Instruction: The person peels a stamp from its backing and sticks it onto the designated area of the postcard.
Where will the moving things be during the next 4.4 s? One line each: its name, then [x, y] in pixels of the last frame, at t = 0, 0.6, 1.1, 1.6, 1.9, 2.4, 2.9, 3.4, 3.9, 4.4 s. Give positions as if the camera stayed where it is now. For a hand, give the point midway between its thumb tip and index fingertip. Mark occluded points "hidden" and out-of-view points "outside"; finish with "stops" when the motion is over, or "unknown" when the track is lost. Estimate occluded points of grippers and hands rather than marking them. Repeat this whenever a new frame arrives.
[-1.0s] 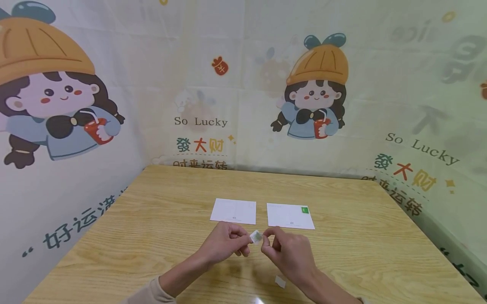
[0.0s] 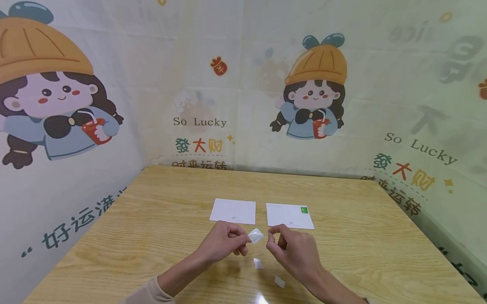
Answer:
green postage stamp: [256, 236] [256, 239] [258, 241] [257, 242] [256, 241] [258, 235] [259, 227] [260, 220] [260, 213] [258, 208]
left hand: [250, 244] [252, 246] [253, 250] [251, 250] [251, 249] [245, 238] [239, 233] [230, 222] [226, 211] [221, 205]
right hand: [270, 239] [264, 246] [263, 252] [264, 253] [263, 250] [265, 243] [265, 236] [264, 226] [264, 219] [262, 212]

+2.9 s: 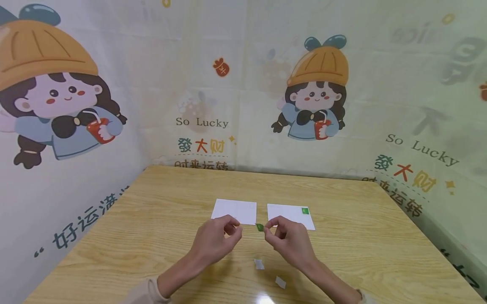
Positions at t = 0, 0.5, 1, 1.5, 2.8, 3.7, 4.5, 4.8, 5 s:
green postage stamp: [260, 227] [261, 219] [261, 213] [259, 208] [254, 203] stops
left hand: [240, 232] [232, 221] [227, 211] [223, 205] [219, 203] [220, 206] [218, 214] stops
right hand: [266, 235] [265, 226] [265, 219] [263, 212] [258, 207] [256, 208] [257, 212] stops

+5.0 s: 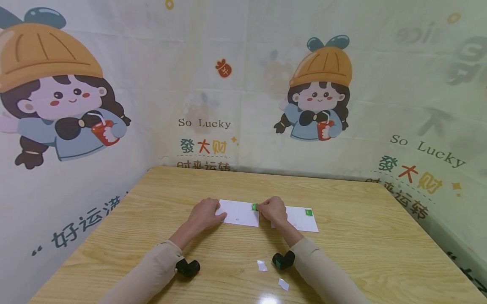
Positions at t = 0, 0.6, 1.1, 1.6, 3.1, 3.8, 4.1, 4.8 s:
right hand: [259, 213] [259, 212] [260, 212] [260, 210] [249, 215] [249, 214] [249, 214] [255, 205]

